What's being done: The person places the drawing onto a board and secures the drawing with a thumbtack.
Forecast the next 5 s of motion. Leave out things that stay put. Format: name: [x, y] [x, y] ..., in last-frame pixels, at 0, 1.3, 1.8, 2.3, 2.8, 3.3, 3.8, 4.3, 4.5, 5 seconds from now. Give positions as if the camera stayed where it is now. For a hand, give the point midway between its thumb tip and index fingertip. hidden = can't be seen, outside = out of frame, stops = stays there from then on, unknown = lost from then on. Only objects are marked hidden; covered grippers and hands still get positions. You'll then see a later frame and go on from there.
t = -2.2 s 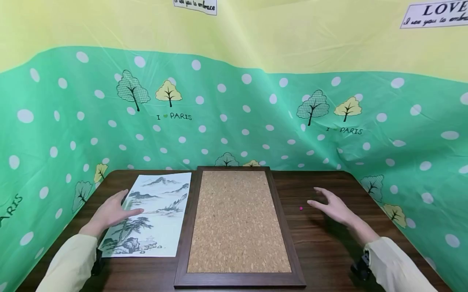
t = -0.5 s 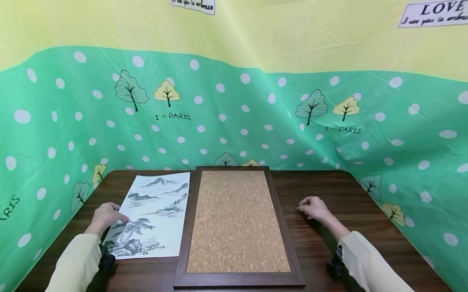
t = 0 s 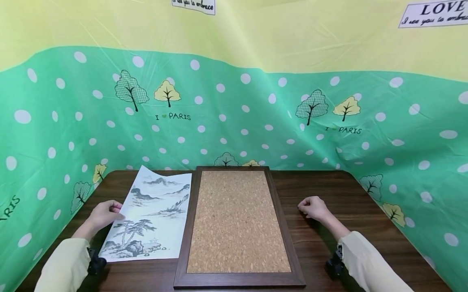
ink landscape drawing on white paper: [152, 214] [152, 191] [191, 199] [228, 207] [239, 213] [238, 218] stops
pink thumbtack: hidden [298, 208] [293, 204] [286, 198] [279, 198] [276, 198] [276, 199] [274, 199] [272, 199] [269, 198]
left hand: [126, 215] [125, 193] [166, 198] [200, 207] [213, 215] [212, 220] [211, 219] [211, 219] [210, 219] [201, 217]
right hand: [308, 210] [307, 209] [303, 205] [296, 199] [287, 198] [284, 199] [285, 200] [283, 200] [280, 200] [277, 198]

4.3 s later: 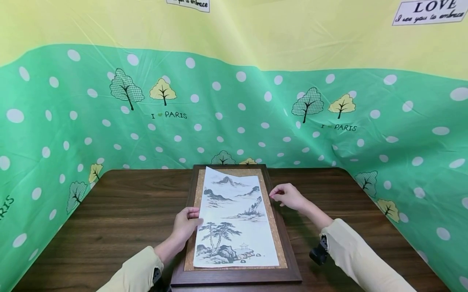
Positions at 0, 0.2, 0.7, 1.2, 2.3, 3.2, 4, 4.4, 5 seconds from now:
pink thumbtack: [271, 196] [269, 196] [266, 195] [259, 192] [243, 190] [239, 182] stops
left hand: [208, 218] [207, 218] [198, 216] [193, 216] stops
right hand: [279, 197] [277, 197] [273, 196] [266, 193] [249, 190] [246, 182] stops

